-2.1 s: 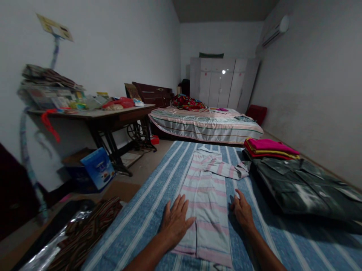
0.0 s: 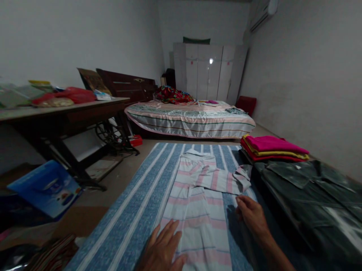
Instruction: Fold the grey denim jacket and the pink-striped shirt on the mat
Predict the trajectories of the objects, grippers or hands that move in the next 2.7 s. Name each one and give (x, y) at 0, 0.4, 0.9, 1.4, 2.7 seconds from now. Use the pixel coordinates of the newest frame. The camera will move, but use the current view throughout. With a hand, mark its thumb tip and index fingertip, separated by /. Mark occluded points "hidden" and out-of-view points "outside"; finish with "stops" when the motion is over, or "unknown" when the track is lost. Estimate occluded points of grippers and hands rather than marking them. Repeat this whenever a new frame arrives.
left hand: (180, 258)/(182, 237) (191, 236)/(192, 214) (191, 238)/(193, 214) (179, 209)/(181, 202) (199, 165)/(200, 165)
right hand: (237, 198)/(235, 201) (240, 184)/(245, 182) (244, 182)/(247, 180) unknown

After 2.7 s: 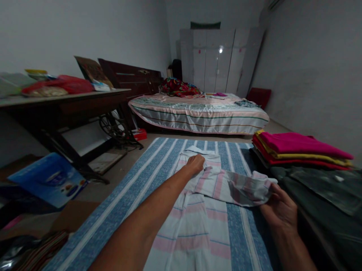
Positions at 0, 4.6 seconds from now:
pink-striped shirt: (198, 203) (192, 255)
left hand: (201, 165)/(202, 165) outside

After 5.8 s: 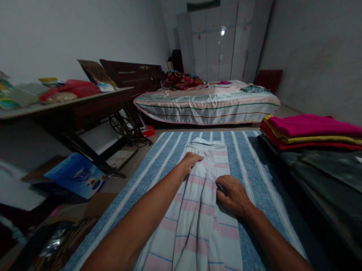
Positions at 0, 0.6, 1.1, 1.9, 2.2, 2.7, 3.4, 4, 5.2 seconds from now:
pink-striped shirt: (201, 196) (201, 194) (201, 195) (202, 193) (203, 193) (203, 193) (203, 193) (200, 198) (201, 218)
left hand: (203, 160)/(201, 160) (206, 155)/(204, 153) (205, 154)/(202, 154) (204, 153)/(202, 154) (204, 154)/(202, 154) (202, 152)/(202, 152) (203, 152)/(203, 151) (199, 163)/(197, 163) (183, 257)/(173, 257)
right hand: (219, 191)/(216, 187) (220, 190)/(216, 184) (220, 191)/(215, 182) (223, 188)/(219, 191) (222, 190)/(219, 192) (224, 192)/(220, 193) (207, 199)/(204, 180) (207, 200)/(207, 180) (207, 200)/(207, 183)

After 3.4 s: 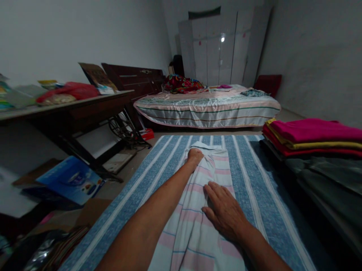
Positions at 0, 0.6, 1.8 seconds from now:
pink-striped shirt: (204, 202) (200, 209) (203, 238)
left hand: (203, 157)/(203, 155) (200, 169)/(198, 169) outside

